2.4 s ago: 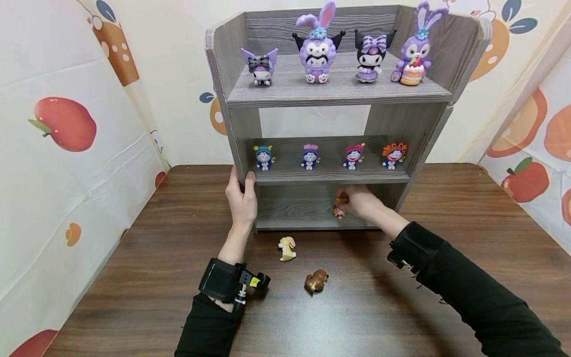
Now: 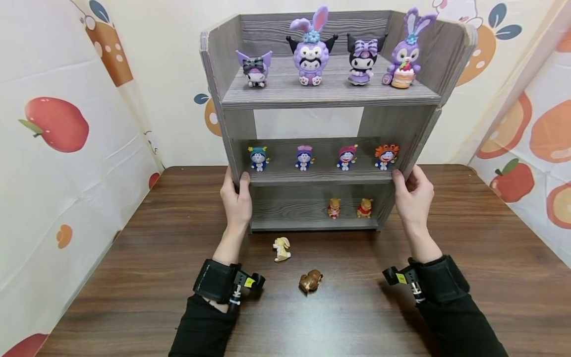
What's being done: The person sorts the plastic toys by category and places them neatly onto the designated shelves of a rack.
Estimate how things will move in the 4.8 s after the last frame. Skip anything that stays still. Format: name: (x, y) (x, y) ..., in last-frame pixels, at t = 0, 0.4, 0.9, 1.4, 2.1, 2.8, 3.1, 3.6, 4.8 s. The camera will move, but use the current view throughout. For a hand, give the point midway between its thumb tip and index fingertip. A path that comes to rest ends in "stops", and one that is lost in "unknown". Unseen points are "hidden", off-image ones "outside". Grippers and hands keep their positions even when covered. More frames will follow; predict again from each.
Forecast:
brown owl figurine: (310, 282) (310, 282) (310, 282) (310, 282) (315, 280) (319, 278) (322, 270) (315, 267) (312, 267)
left hand: (241, 167) (239, 162) (239, 164) (338, 223) (327, 280) (314, 289) (323, 279) (316, 273) (314, 271)

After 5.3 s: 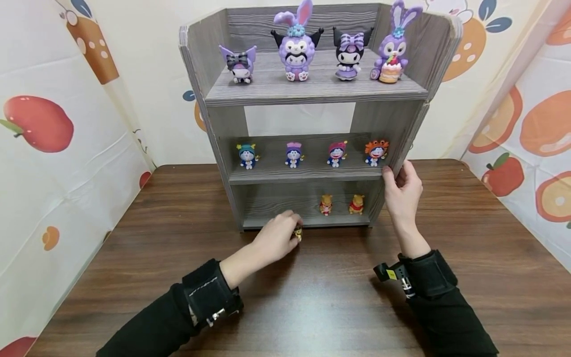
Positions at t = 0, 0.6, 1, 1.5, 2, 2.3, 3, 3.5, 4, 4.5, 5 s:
brown owl figurine: (297, 233) (294, 209) stops
left hand: (300, 234) (295, 209) (295, 207) (296, 207) (296, 208) (290, 215) (274, 240) (274, 244) (277, 240) (279, 245) (281, 250)

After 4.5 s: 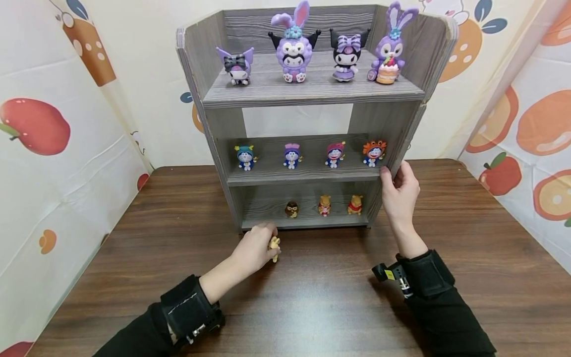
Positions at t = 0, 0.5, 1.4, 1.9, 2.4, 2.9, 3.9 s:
pale yellow rabbit figurine: (275, 248) (275, 249) (266, 233) (262, 213) (262, 212) (261, 213) hidden
left hand: (278, 246) (280, 251) (266, 229) (259, 215) (257, 210) (258, 208) unknown

